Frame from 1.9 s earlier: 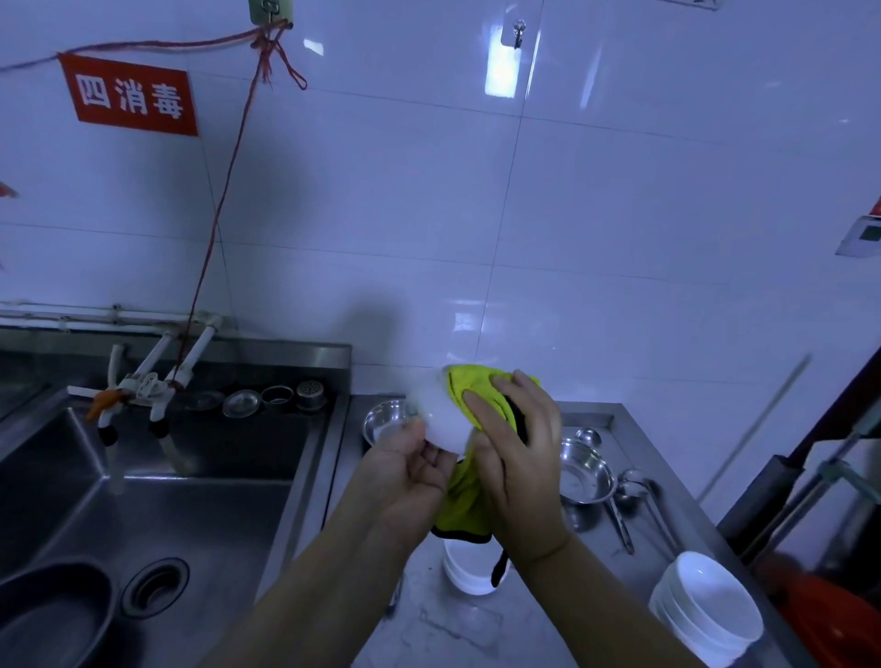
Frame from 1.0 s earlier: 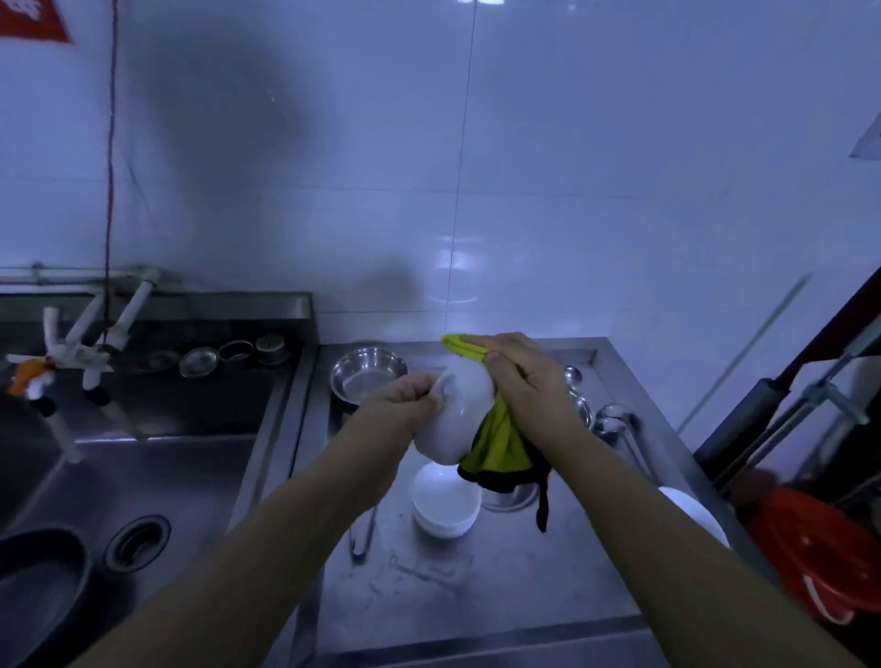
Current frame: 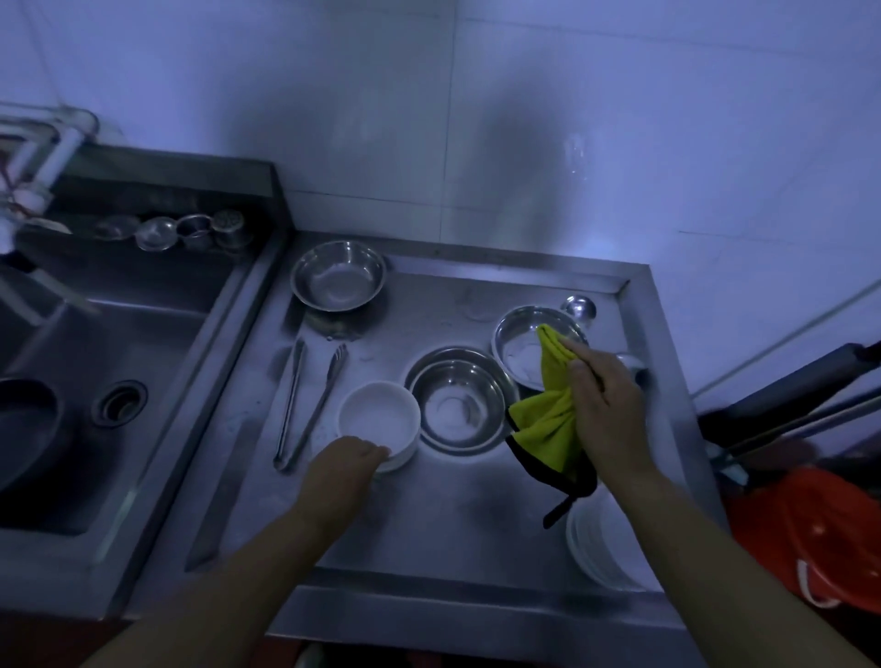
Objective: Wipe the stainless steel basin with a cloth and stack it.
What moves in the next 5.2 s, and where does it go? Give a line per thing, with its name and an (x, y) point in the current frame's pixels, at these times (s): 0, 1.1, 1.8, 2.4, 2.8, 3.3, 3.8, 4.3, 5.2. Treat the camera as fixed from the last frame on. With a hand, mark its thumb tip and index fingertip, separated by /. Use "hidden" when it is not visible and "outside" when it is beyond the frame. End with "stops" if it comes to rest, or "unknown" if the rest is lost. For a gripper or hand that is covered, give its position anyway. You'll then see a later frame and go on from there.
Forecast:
yellow cloth with black trim: (551, 420) (646, 383) (316, 452) outside outside outside (22, 310) (54, 319) (65, 313)
stainless steel basin: (530, 344) (554, 323) (141, 308) outside outside outside outside outside outside
left hand: (351, 510)/(377, 477) (516, 371)/(522, 368) (115, 364)/(99, 301) outside outside outside outside outside outside
right hand: (574, 360)/(563, 336) (679, 333)/(671, 310) (343, 369)/(312, 344) outside/(22, 345) outside outside (65, 320)/(34, 294) (92, 329)/(54, 305) (99, 327)/(69, 304)

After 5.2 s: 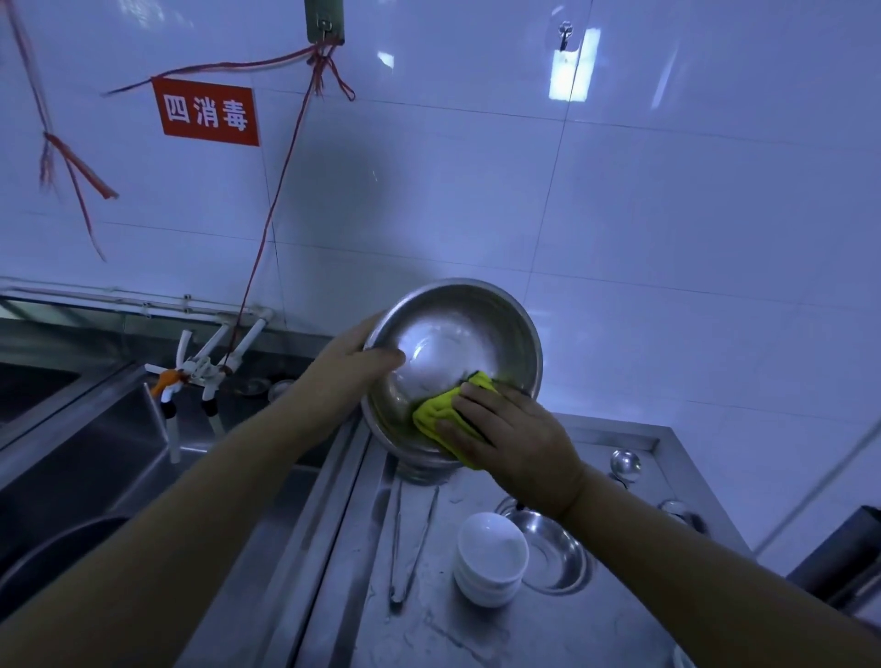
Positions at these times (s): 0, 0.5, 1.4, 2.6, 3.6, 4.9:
yellow cloth with black trim: (446, 415) (435, 462) (449, 435) (448, 458) (530, 418) (536, 413)
stainless steel basin: (452, 372) (443, 367) (442, 392) (461, 391) (464, 433) (464, 402)
left hand: (399, 362)/(421, 321) (386, 357)/(408, 346) (388, 358)/(418, 344) (400, 372)/(423, 371) (436, 422)/(444, 440) (393, 382)/(433, 383)
right hand: (462, 422)/(448, 410) (438, 459)/(421, 425) (454, 461)/(434, 435) (462, 465)/(452, 445) (522, 430)/(520, 368) (533, 389)/(536, 335)

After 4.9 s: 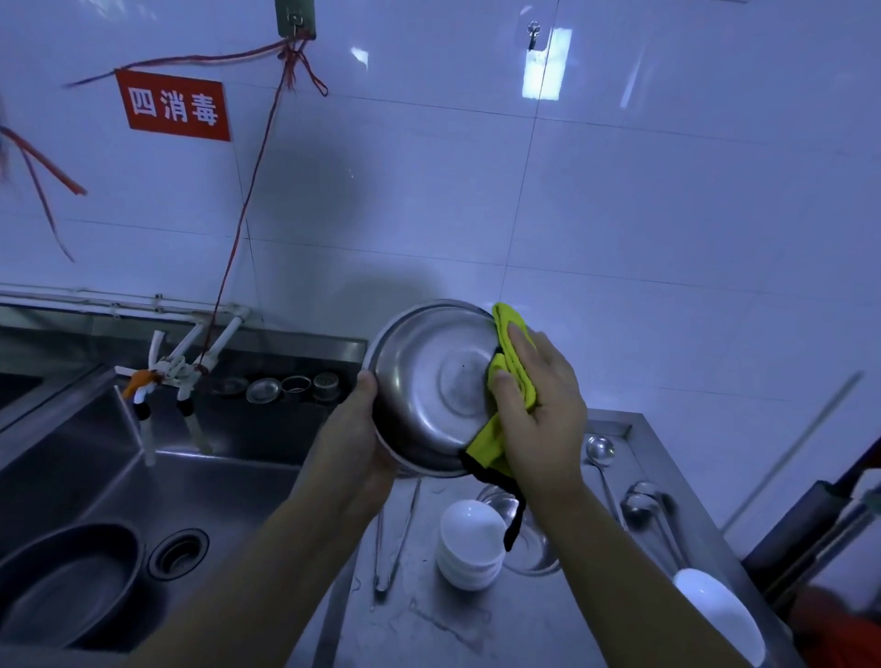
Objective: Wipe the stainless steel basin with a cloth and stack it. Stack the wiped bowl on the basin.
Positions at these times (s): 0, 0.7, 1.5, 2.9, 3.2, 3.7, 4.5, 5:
yellow cloth with black trim: (505, 393) (492, 399) (468, 403) (450, 575) (425, 661) outside stops
stainless steel basin: (440, 388) (443, 391) (442, 384) (348, 480) (316, 518) (366, 461) (413, 409) (411, 415)
left hand: (370, 371)/(410, 372) (390, 367)/(422, 375) (398, 370)/(448, 374) (336, 429)/(334, 464) (310, 500)/(317, 502) (360, 483)/(361, 486) (410, 436)/(414, 431) (430, 450)/(431, 442)
right hand: (505, 372)/(507, 322) (507, 393)/(486, 351) (481, 437)/(448, 420) (443, 529)/(422, 499) (416, 660)/(398, 623) (448, 508)/(437, 501) (493, 449)/(487, 441) (507, 483)/(497, 474)

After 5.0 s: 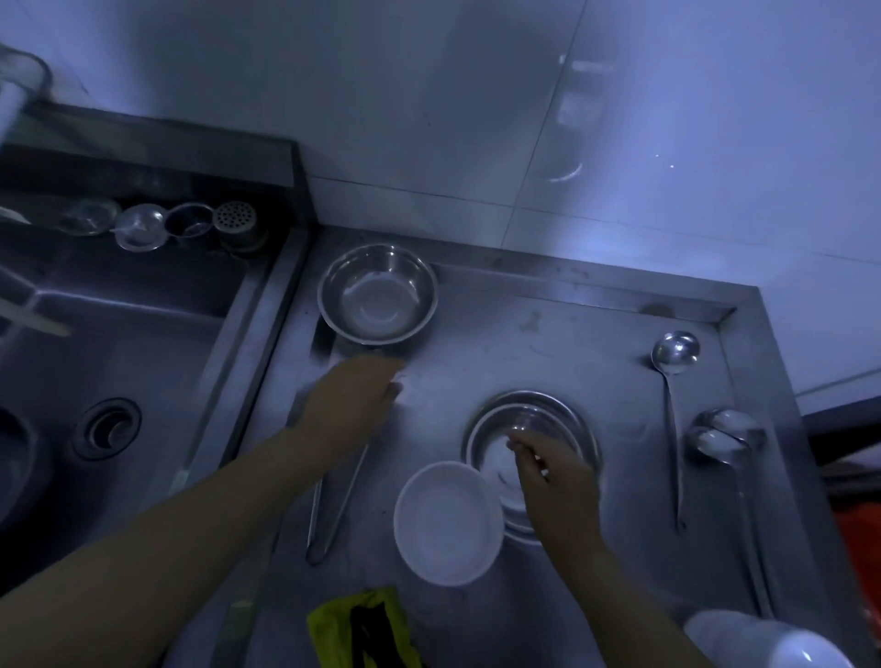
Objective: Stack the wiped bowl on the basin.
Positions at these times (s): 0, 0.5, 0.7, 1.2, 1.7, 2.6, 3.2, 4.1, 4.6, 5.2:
small white bowl: (449, 523) (450, 522) (450, 521) (425, 389) (377, 272) (370, 264) (381, 277) (381, 277) (381, 277) hidden
short stack of white bowls: hidden (450, 545) (450, 547) (427, 418) (374, 316) (381, 315) stops
short stack of white bowls: (796, 647) (796, 647) (796, 647) (796, 647) (796, 647) (796, 647) (796, 647) outside (580, 428) (372, 248)
left hand: (397, 380)/(402, 358) (414, 528)/(417, 506) (410, 525)/(417, 502) (381, 398)/(393, 383) (338, 270)/(346, 278) (347, 280)/(348, 250) (687, 588)/(698, 539) outside (533, 438)/(535, 448) (330, 249)/(335, 256)
right hand: (521, 449)/(507, 432) (490, 528)/(480, 547) (492, 524)/(481, 548) (472, 389)/(463, 418) (416, 264)/(414, 282) (435, 283)/(420, 293) (816, 597)/(792, 563) outside (645, 439)/(663, 477) (416, 245)/(423, 258)

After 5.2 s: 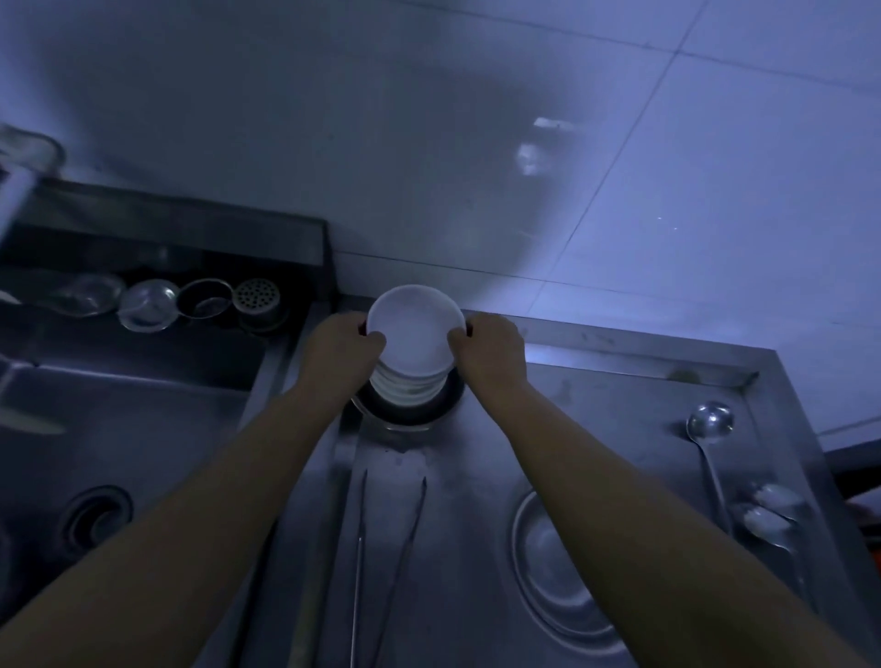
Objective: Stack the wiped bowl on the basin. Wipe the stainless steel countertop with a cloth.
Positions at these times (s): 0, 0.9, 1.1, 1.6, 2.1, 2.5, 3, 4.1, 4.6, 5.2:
short stack of white bowls: (414, 335) (413, 357) stops
short stack of white bowls: outside outside outside outside outside (607, 544) (417, 316) stops
left hand: (374, 340)/(378, 346) (544, 507)/(541, 459) (696, 649)/(696, 601) outside outside (568, 574)/(557, 556) (375, 336)/(367, 341) (355, 557)/(345, 516) outside outside
right hand: (461, 332)/(475, 351) (623, 485)/(610, 479) (794, 641)/(771, 625) outside outside (671, 548)/(661, 582) (465, 304)/(463, 316) (483, 534)/(478, 535) outside outside

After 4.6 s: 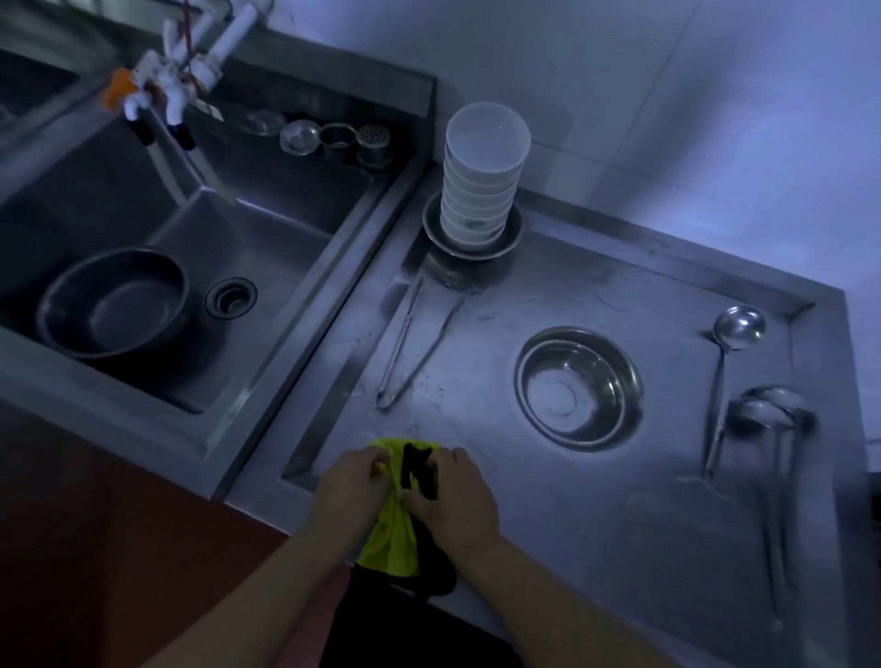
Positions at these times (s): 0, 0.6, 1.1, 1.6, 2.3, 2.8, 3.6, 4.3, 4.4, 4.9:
yellow cloth with black trim: (402, 515) (447, 528) (556, 438) (590, 550) (591, 545) (565, 520) (504, 507) (480, 380) (482, 361) (476, 375)
metal tongs: (416, 344) (416, 344) (416, 344) (416, 344) (416, 344) (416, 344) (416, 344) (416, 344) (418, 338) (394, 331)
left hand: (379, 473)/(386, 452) (442, 463)/(428, 463) (527, 436)/(538, 419) (547, 543)/(570, 528) (564, 488)/(562, 448) (495, 442)/(495, 458) (459, 454)/(467, 449) (410, 383)/(388, 347) (416, 385)/(390, 339) (362, 387)/(349, 341)
right hand: (399, 491)/(427, 474) (487, 473)/(498, 491) (611, 468)/(613, 439) (684, 575)/(656, 569) (580, 652)/(586, 615) (661, 493)/(666, 518) (549, 469)/(547, 464) (442, 369)/(502, 352) (445, 350)/(499, 328) (428, 366)/(472, 343)

